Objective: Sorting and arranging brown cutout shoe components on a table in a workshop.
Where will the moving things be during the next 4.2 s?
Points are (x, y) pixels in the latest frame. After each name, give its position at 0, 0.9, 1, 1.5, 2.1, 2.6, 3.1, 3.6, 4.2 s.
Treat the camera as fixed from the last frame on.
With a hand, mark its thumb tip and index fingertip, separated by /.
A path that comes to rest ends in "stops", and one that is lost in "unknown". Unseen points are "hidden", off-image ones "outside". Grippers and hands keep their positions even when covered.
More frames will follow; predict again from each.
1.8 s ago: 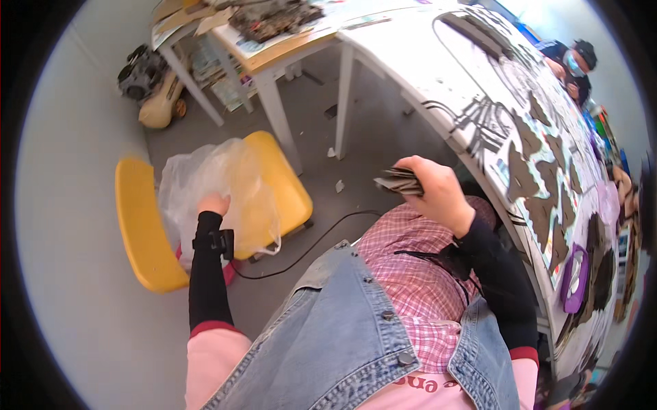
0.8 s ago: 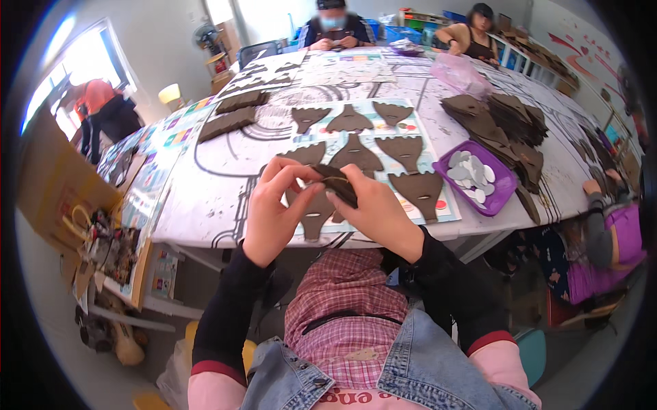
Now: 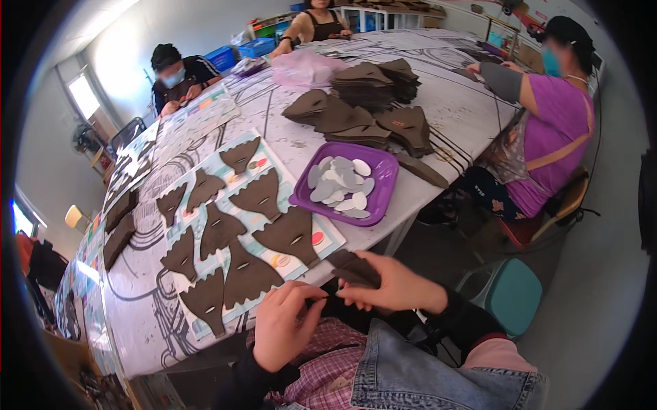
stack of brown strips: (355, 271) (174, 233) (150, 243) (140, 259) (147, 265) (139, 264) stops
left hand: (319, 308)/(315, 302) (204, 300)/(178, 253) (182, 284)/(171, 248) (159, 267)/(149, 253) (162, 269)/(151, 251) (140, 268)/(151, 257) (145, 269)/(154, 257) (144, 270)/(156, 258) (141, 266)/(154, 256)
right hand: (347, 290)/(339, 263) (172, 257)/(174, 243) (147, 261)/(151, 245) (142, 275)/(137, 259) (151, 274)/(137, 260) (136, 251)/(132, 242) (135, 241)/(133, 237) (133, 241)/(131, 235) (121, 237)/(123, 233)

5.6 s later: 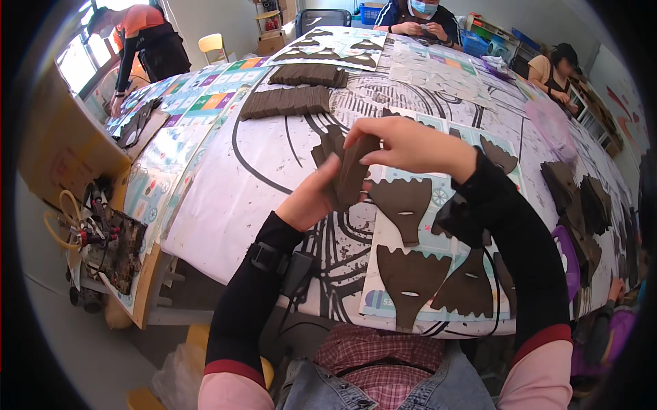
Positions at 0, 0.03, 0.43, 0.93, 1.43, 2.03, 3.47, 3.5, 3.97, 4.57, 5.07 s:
stack of brown strips: (342, 167) (341, 168) (347, 168) (335, 157) (351, 174) (330, 154) (287, 162) (286, 162) (293, 157) (300, 162) (339, 164)
printed sheet with brown cutouts and white patches: hidden hidden hidden hidden hidden hidden outside outside (578, 114) (581, 145) (554, 121)
left hand: (337, 159)/(357, 158) (343, 167)/(359, 162) (357, 181)/(367, 173) (337, 162)/(355, 161) (360, 183)/(372, 173) (332, 155)/(348, 145) (287, 157)/(298, 151) (288, 156)/(299, 151) (290, 151)/(304, 149) (300, 159)/(317, 156) (343, 163)/(360, 148)
right hand: (371, 153)/(359, 140) (366, 154)/(356, 139) (371, 112)/(372, 99) (354, 208)/(356, 193) (359, 129)/(358, 117) (355, 163)/(356, 173) (391, 26)/(381, 30) (417, 37)/(406, 34) (597, 146)/(593, 138) (622, 173)/(620, 177) (412, 162)/(408, 142)

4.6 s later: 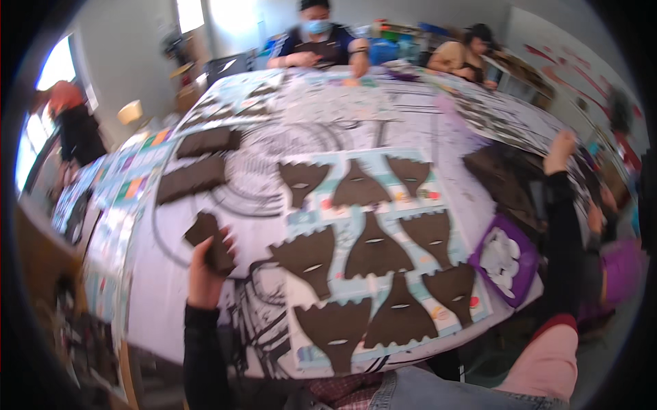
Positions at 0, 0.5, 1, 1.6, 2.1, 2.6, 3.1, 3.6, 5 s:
stack of brown strips: (209, 242) (233, 243) (240, 248) (246, 249) (250, 248) (255, 252) (242, 255) (254, 242) (260, 250)
printed sheet with brown cutouts and white patches: (505, 120) (433, 136) stops
left hand: (207, 240)/(224, 230) (233, 244)/(249, 221) (250, 257)/(262, 228) (257, 258)/(265, 233) (259, 260)/(267, 236) (266, 264)/(274, 244) (266, 259)/(269, 246) (256, 252)/(268, 234) (262, 255)/(273, 235)
right hand: (560, 129)/(560, 134) (279, 238)/(270, 219) (243, 224)/(245, 217) (243, 229)/(249, 219) (248, 231)/(252, 220) (263, 227)/(251, 220) (256, 262)/(239, 260) (267, 211)/(260, 198) (238, 183)/(239, 183)

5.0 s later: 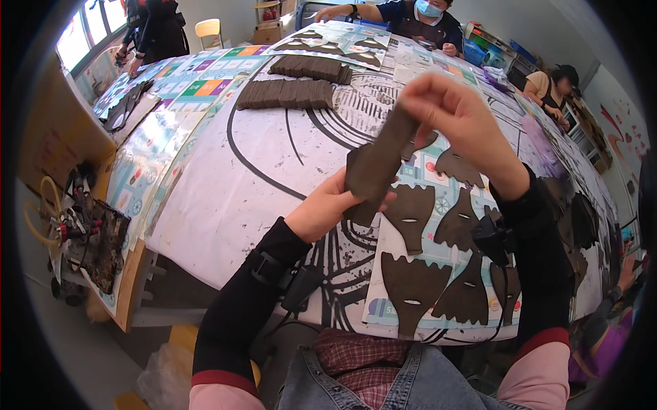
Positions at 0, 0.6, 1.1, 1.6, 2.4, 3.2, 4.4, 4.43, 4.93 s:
stack of brown strips: (368, 184) (372, 179) (375, 179) (368, 175) (361, 165) (367, 177) (311, 249) (315, 250) (336, 243)
left hand: (374, 189)/(383, 174) (378, 194)/(382, 180) (372, 190)/(380, 174) (364, 178)/(378, 164) (362, 174)/(368, 156) (370, 181)/(371, 158) (297, 241)/(274, 198) (291, 237)/(275, 200) (320, 258)/(325, 226)
right hand: (410, 105)/(404, 105) (373, 146)/(372, 139) (397, 101)/(395, 104) (404, 120)/(397, 123) (418, 152)/(409, 131) (383, 88)/(380, 75) (333, 260)/(331, 234) (333, 259)/(330, 234) (345, 254)/(363, 213)

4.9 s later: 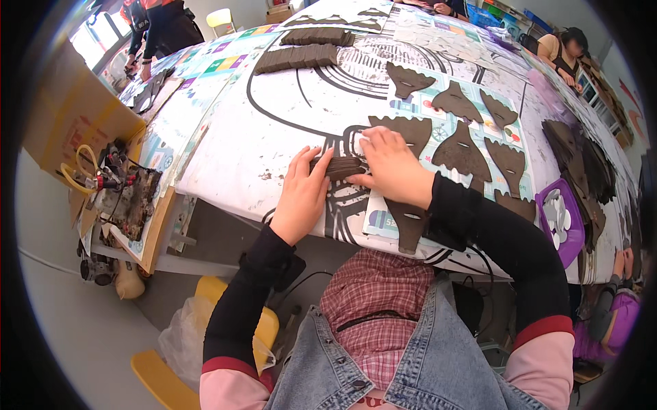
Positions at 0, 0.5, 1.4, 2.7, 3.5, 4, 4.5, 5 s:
stack of brown strips: (340, 168) (338, 169) (377, 250) hidden (518, 301) (374, 193) (329, 187) (342, 123)
left hand: (325, 180)/(328, 150) (316, 185)/(321, 153) (357, 270)/(392, 232) (509, 284)/(498, 271) (499, 294)/(506, 275) (370, 202)/(356, 142) (315, 202)/(317, 166) (328, 147)/(336, 119)
right hand: (350, 180)/(364, 142) (341, 184)/(349, 148) (412, 284)/(401, 199) (525, 294)/(523, 296) (519, 322)/(526, 310) (394, 215)/(403, 199) (345, 197)/(350, 175) (372, 135)/(356, 92)

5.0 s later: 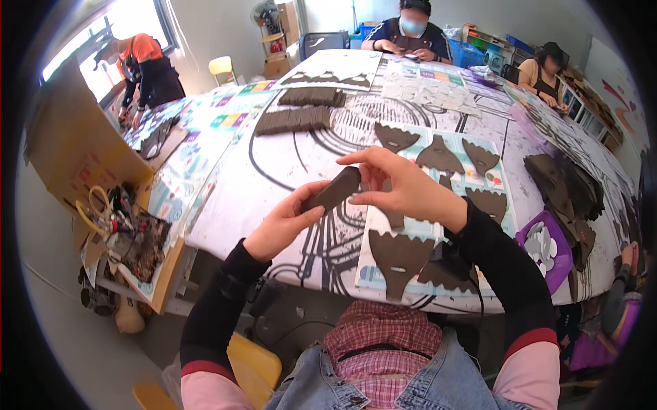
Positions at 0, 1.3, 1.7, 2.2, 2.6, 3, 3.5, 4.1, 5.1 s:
stack of brown strips: (334, 192) (356, 221) (352, 208) (362, 208) (358, 206) (340, 179) (345, 129) (345, 148) (345, 145)
left hand: (322, 213)/(329, 186) (360, 246)/(366, 215) (357, 223)/(363, 205) (349, 211)/(373, 208) (350, 210)/(366, 203) (338, 181)/(339, 173) (346, 138)/(339, 129) (344, 154)/(338, 149) (343, 149)/(338, 145)
right hand: (359, 203)/(345, 167) (379, 201)/(379, 195) (384, 187)/(384, 185) (390, 220)/(385, 206) (378, 253)/(371, 244) (378, 165)/(380, 149) (353, 104)/(359, 121) (343, 100)/(341, 101) (345, 103)/(345, 101)

